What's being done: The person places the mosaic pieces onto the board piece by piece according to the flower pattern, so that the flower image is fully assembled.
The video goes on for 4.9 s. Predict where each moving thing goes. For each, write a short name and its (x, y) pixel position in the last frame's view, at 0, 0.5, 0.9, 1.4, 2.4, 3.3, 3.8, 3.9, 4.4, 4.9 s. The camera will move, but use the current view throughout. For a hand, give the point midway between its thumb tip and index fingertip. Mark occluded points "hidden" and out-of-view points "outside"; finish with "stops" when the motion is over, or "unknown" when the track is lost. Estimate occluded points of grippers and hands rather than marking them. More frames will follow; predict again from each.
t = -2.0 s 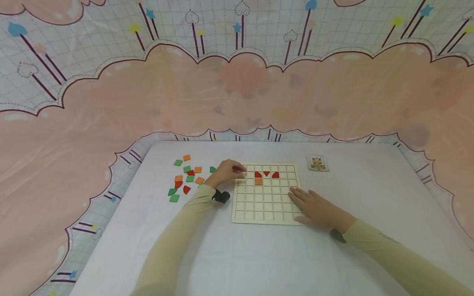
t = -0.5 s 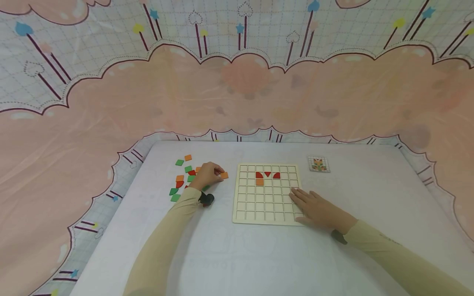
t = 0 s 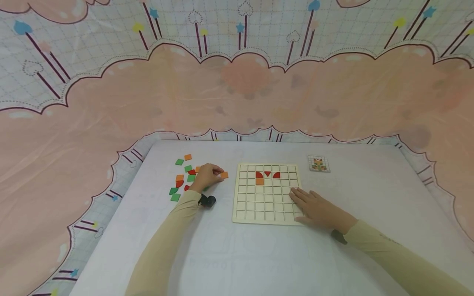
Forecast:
orange square tile: (224, 174) (225, 174) (236, 173) (255, 175) (268, 181) stops
left hand: (219, 176) (220, 175) (231, 173) (250, 177) (263, 182) (253, 175) (217, 170) (211, 171) (197, 177) (195, 180)

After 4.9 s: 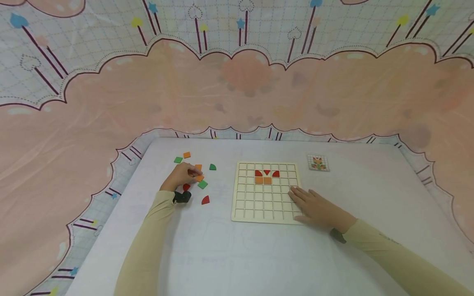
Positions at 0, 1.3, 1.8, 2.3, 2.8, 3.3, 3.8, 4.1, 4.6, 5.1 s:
orange square tile: (199, 178) (200, 177) (200, 177) (210, 171) (236, 168) (258, 172) (271, 178) (274, 180) stops
left hand: (194, 178) (194, 178) (195, 177) (205, 172) (231, 169) (253, 174) (267, 179) stops

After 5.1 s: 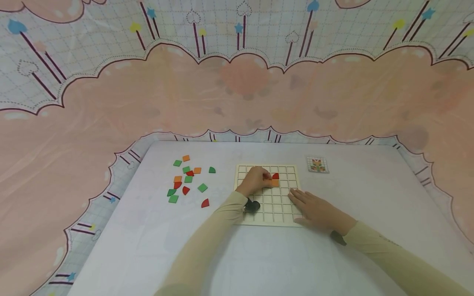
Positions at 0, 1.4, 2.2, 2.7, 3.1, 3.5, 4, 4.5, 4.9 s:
orange square tile: (197, 170) (197, 170) (197, 170) (197, 170) (198, 170) (201, 170) (200, 170) (202, 169) (220, 170)
left hand: (268, 183) (246, 174) (199, 163) (193, 167) (195, 169) (195, 170) (194, 171) (198, 169) (214, 171)

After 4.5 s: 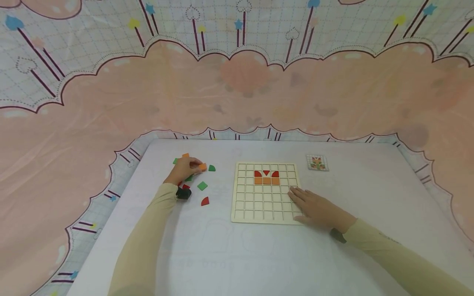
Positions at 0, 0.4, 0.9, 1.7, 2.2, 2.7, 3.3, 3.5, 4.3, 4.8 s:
orange square tile: (202, 167) (219, 168) (244, 177) (265, 188) stops
left hand: (198, 167) (214, 169) (240, 177) (261, 188) (258, 189) (261, 189) (261, 189) (260, 185) (260, 180) (257, 179)

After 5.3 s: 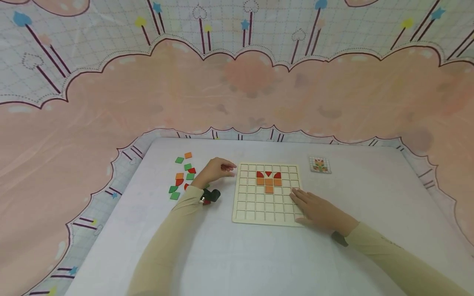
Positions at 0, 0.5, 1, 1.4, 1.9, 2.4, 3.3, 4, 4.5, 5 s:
green quarter-circle tile: (214, 168) (214, 168) (214, 168) (213, 169) (215, 171) (215, 172) (215, 172) (218, 173) (241, 175) (258, 186)
left hand: (230, 171) (210, 167) (208, 169) (205, 170) (210, 172) (210, 172) (210, 173) (213, 173) (236, 176) (254, 186)

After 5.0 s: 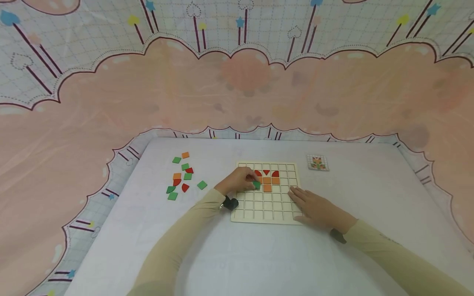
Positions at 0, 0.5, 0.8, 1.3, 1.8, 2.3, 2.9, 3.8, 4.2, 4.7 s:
left hand: (252, 185) (254, 188) (253, 187) (251, 187) (251, 186) (225, 174) (190, 170) (179, 167) (171, 169) (169, 168)

